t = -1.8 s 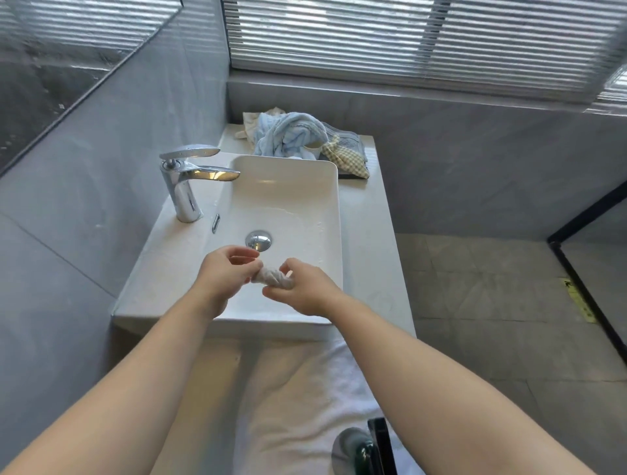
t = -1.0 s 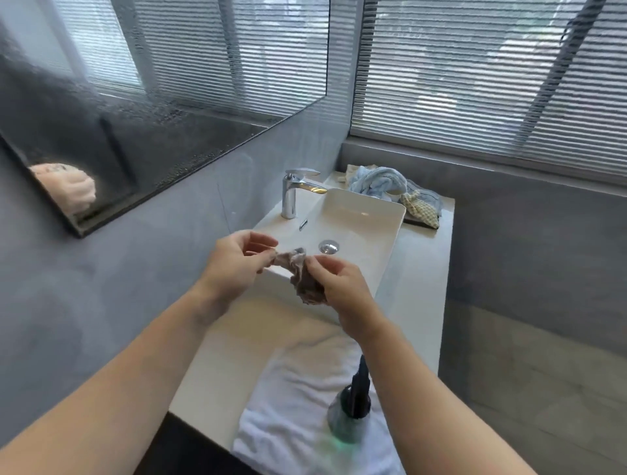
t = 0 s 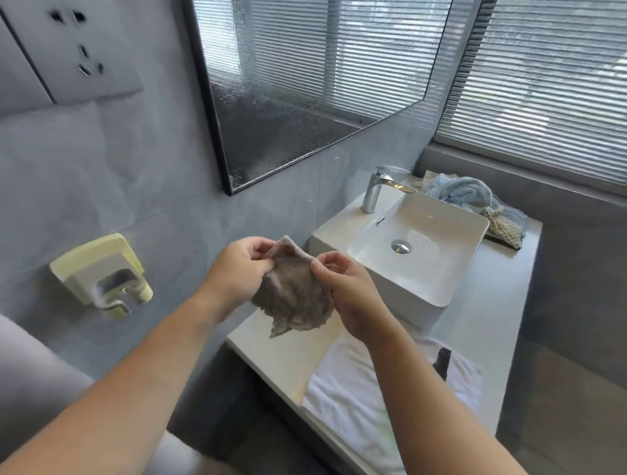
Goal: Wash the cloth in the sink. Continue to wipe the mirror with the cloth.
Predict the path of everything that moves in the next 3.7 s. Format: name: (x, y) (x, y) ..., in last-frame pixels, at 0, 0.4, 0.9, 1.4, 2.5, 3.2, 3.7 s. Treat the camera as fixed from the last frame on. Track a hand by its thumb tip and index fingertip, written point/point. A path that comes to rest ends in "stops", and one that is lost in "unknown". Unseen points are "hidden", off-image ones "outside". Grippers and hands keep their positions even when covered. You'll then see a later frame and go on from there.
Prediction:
small grey-brown cloth: (292, 291) (274, 293) (279, 270) (285, 270) (291, 270) (301, 226) (304, 184)
left hand: (270, 262)/(283, 254) (275, 260)/(274, 248) (260, 240)/(263, 250) (265, 226)/(287, 251) (256, 226)/(257, 241) (299, 178)/(282, 169) (221, 65)/outside
right hand: (309, 264)/(312, 269) (287, 241)/(282, 261) (304, 228)/(299, 246) (318, 220)/(312, 241) (333, 229)/(318, 249) (317, 219)/(285, 206) (317, 175)/(305, 176)

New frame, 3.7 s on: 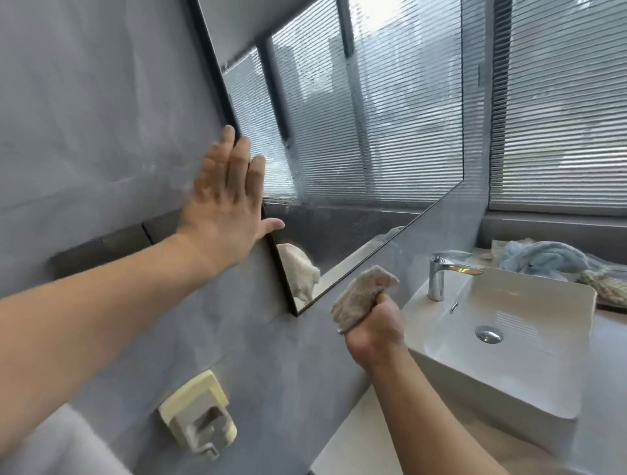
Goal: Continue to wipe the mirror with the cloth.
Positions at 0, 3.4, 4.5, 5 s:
small grey-brown cloth: (361, 297) (348, 145) (383, 121) (255, 56)
right hand: (372, 285)/(361, 290) (345, 149)/(364, 132) (379, 126)/(393, 121) (256, 70)/(251, 26)

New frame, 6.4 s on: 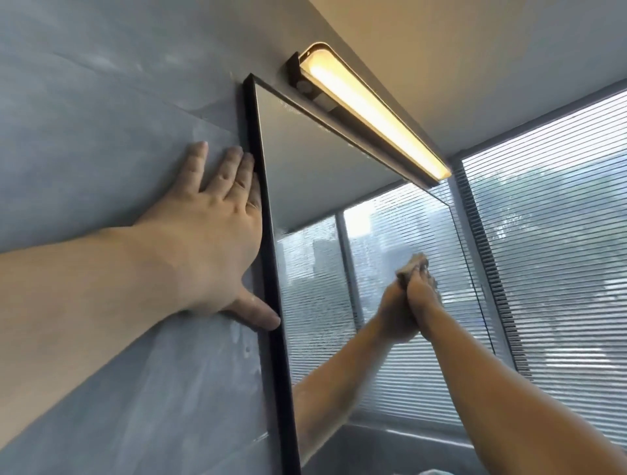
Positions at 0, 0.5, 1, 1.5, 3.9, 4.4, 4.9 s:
small grey-brown cloth: (416, 268) (324, 156) (307, 139) (288, 119) (410, 263) (312, 248) (415, 274)
right hand: (414, 266)/(423, 264) (318, 159)/(325, 134) unknown

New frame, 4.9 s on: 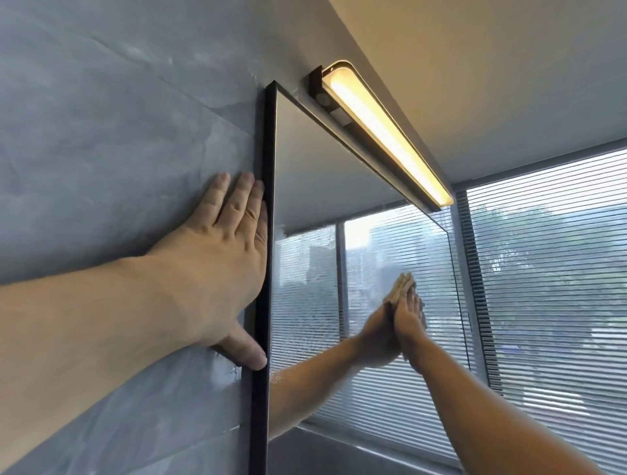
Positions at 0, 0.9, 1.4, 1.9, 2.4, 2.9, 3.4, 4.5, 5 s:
small grey-brown cloth: (404, 294) (389, 294) (308, 265) (289, 222) (293, 359) outside outside (347, 410) (372, 463)
left hand: (273, 311)/(259, 181) (279, 358)/(253, 194) (279, 359)/(257, 198) (268, 361)/(253, 213) (273, 393)/(258, 219) outside/(250, 276) outside/(246, 292) outside/(247, 293) outside/(244, 294)
right hand: (406, 293)/(416, 288) (386, 299)/(397, 285) (291, 280)/(306, 233) (275, 232)/(283, 185) (270, 381)/(285, 320) outside outside (334, 403)/(365, 385) (362, 430)/(386, 436)

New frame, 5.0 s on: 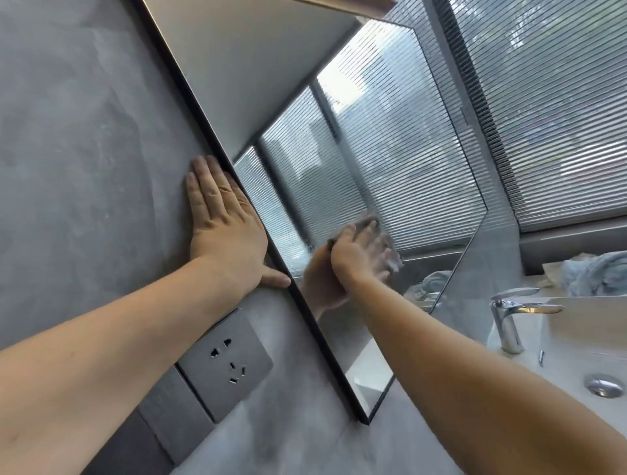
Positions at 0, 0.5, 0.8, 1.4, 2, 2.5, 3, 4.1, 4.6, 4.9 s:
small grey-brown cloth: (368, 243) (370, 190) (417, 268) (370, 148) (394, 182) (291, 96) (395, 206) (315, 230) (322, 232) (314, 224)
left hand: (302, 268)/(208, 169) (299, 267)/(211, 168) (300, 266)/(209, 168) (300, 266)/(210, 167) (300, 265)/(211, 167) (299, 271)/(208, 166) (299, 267)/(207, 165) (288, 200)/(212, 172) (290, 205)/(211, 172) (295, 204)/(211, 169)
right hand: (352, 226)/(376, 225) (352, 175)/(373, 174) (412, 260)/(420, 269) (360, 133)/(375, 135) (388, 168)/(398, 176) (272, 95)/(287, 74) (388, 196)/(401, 192) (301, 168)/(290, 213) (315, 219)/(301, 201) (310, 191)/(300, 196)

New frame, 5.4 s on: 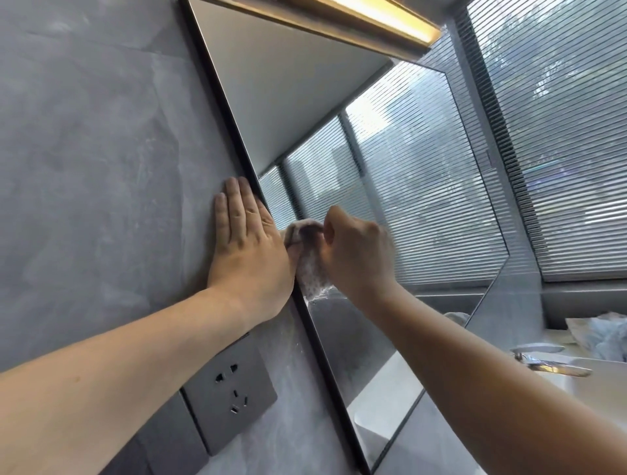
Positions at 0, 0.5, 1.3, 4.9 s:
small grey-brown cloth: (311, 257) (301, 241) (308, 225) (392, 61)
left hand: (293, 231)/(242, 185) (289, 229)/(247, 185) (290, 257)/(252, 182) unknown
right hand: (322, 235)/(334, 236) (305, 238)/(307, 213) (293, 229)/(303, 188) (384, 42)/(391, 60)

